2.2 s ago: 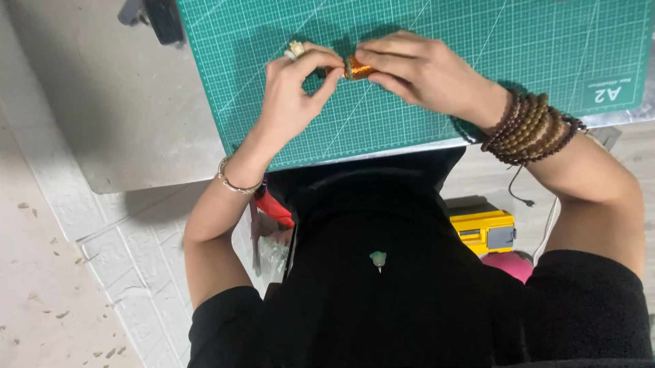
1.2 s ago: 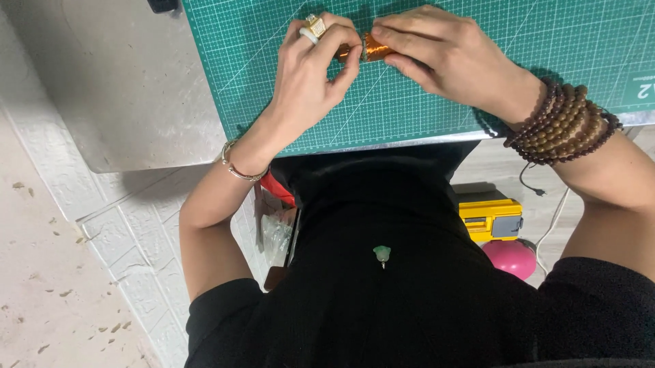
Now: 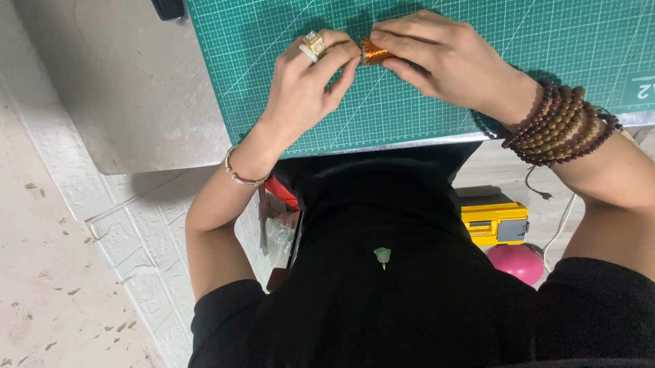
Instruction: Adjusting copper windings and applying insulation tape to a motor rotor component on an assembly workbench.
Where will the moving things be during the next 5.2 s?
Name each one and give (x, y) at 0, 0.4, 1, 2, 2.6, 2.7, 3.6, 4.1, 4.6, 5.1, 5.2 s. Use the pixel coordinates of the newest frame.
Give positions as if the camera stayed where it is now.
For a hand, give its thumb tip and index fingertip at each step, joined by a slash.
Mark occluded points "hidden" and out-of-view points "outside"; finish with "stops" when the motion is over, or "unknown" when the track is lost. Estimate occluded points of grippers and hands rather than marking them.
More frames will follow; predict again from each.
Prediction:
copper-wound motor rotor: (380, 51) (380, 51) (379, 50) (379, 50) (377, 51) (377, 52) outside (345, 67) (356, 83) (357, 98) (357, 101)
left hand: (356, 53)/(356, 54) (350, 54)/(357, 51) (355, 49)/(354, 51) (357, 51)/(360, 51) (356, 51)/(355, 40) (357, 50)/(357, 42) outside (327, 62)/(362, 24) (337, 106)/(361, 47) (346, 115)/(373, 68) (349, 115)/(375, 74)
right hand: (385, 67)/(371, 38) (386, 67)/(373, 39) (384, 67)/(371, 38) (385, 65)/(369, 39) (385, 68)/(370, 40) (384, 69)/(370, 40) outside (376, 49)/(359, 24) (394, 78)/(389, 68) (391, 86)/(396, 82) (393, 91)/(398, 87)

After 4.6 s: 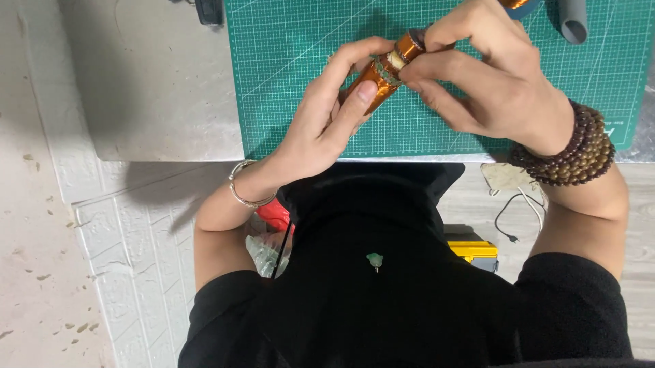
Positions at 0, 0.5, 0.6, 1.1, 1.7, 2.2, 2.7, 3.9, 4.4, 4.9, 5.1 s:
copper-wound motor rotor: (384, 78) (383, 90) (383, 92) (389, 105) (387, 114) (385, 124) (390, 131) (393, 137) stops
left hand: (372, 88)/(391, 50) (379, 96)/(400, 66) (381, 96)/(401, 71) (392, 96)/(409, 86) (393, 96)/(407, 97) (392, 105)/(410, 107) (399, 108)/(416, 120) (401, 115)/(415, 127) (400, 118)/(412, 130) stops
right hand: (414, 77)/(410, 71) (409, 85)/(414, 82) (411, 90)/(415, 87) (413, 103)/(413, 101) (406, 111)/(414, 98) (412, 123)/(412, 113) (429, 142)/(424, 117) (428, 143)/(431, 122) (427, 153)/(424, 126) stops

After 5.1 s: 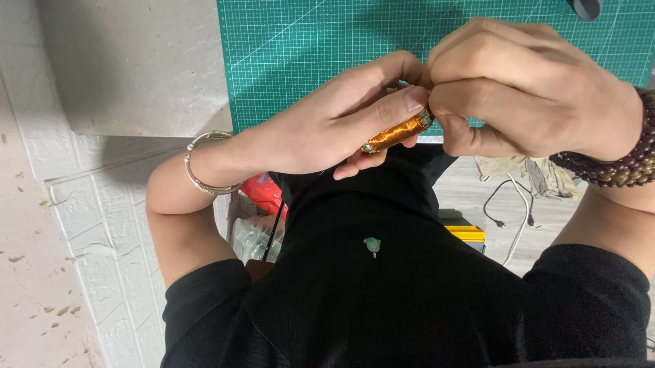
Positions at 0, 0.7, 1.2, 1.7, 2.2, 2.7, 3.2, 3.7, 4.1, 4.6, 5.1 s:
copper-wound motor rotor: (404, 121) (406, 122) (404, 123) (402, 124) (401, 127) (398, 110) (368, 68) (367, 51) (365, 45) (366, 46) (366, 56)
left hand: (421, 97)/(430, 108) (419, 100)/(431, 110) (421, 102)/(426, 111) (419, 105)/(424, 115) (418, 111)/(419, 119) (410, 104)/(421, 99) (377, 73)/(383, 32) (377, 56)/(379, 17) (373, 50)/(377, 8) (362, 49)/(371, 8) (351, 53)/(368, 10)
right hand: (442, 134)/(440, 106) (437, 114)/(442, 103) (435, 132)/(436, 108) (430, 127)/(434, 112) (431, 128)/(428, 117) (437, 114)/(443, 123) (450, 59)/(443, 22) (415, 34)/(409, 34) (411, 50)/(397, 51) (395, 67)/(388, 67) (389, 86)/(378, 82)

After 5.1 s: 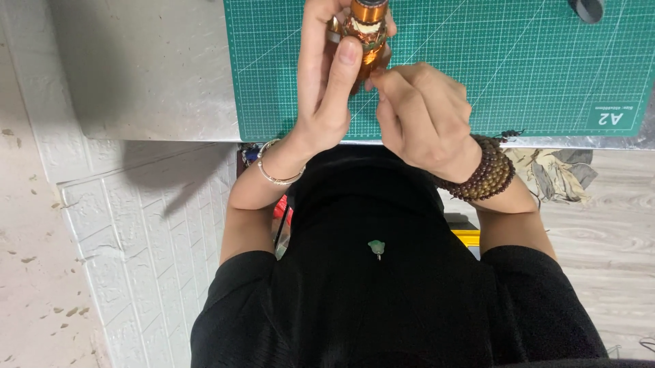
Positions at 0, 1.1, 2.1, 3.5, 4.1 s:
copper-wound motor rotor: (366, 49) (389, 89) (387, 80) (394, 86) (395, 100)
left hand: (351, 46)/(368, 3) (390, 66)/(421, 63) (385, 53)/(416, 61) (388, 75)/(425, 52) (399, 77)/(427, 88)
right hand: (390, 81)/(380, 77) (402, 90)/(405, 86) (402, 140)/(397, 145) (416, 106)/(412, 95) (437, 136)/(412, 129)

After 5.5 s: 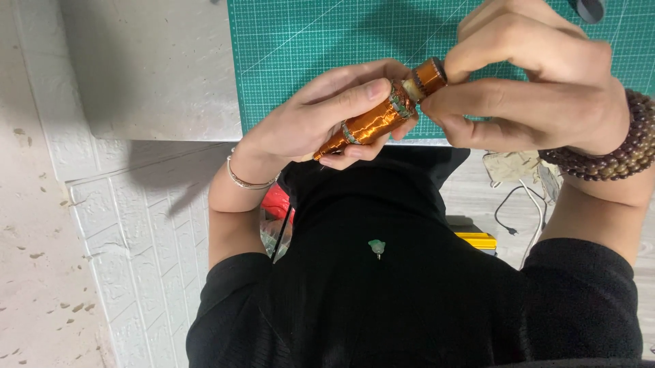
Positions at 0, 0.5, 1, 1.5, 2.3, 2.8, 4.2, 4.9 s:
right hand: (436, 108)/(436, 105) (424, 109)/(434, 98) (426, 109)/(436, 105) (430, 123)/(430, 101) (440, 111)/(439, 102) (450, 120)/(434, 100) (440, 107)/(448, 95) (427, 113)/(417, 98)

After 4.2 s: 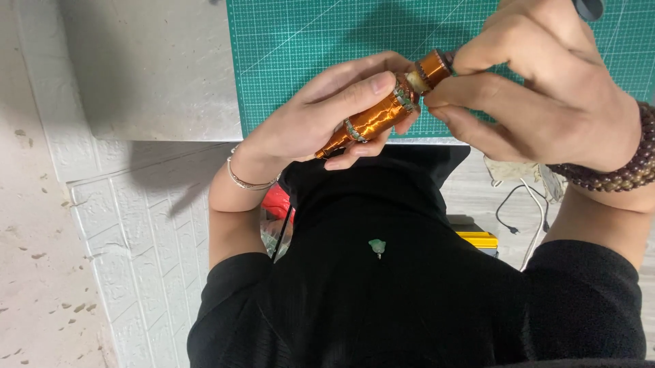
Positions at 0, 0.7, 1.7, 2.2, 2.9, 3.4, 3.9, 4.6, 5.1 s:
copper-wound motor rotor: (391, 103) (389, 107) (391, 109) (394, 108) (395, 106) (385, 89) (384, 92) (391, 98) (392, 101)
left hand: (393, 82)/(425, 94) (392, 84)/(424, 95) (393, 86)/(426, 100) (397, 87)/(428, 99) (394, 92)/(422, 78) (379, 90)/(401, 53) (381, 98)/(401, 57) (382, 98)/(408, 65) (384, 100)/(412, 69)
right hand: (439, 104)/(446, 92) (425, 111)/(415, 96) (431, 112)/(416, 99) (436, 95)/(427, 93) (442, 103)/(423, 106) (443, 98)/(448, 82) (419, 93)/(421, 74) (422, 89)/(426, 80) (426, 95)/(427, 84)

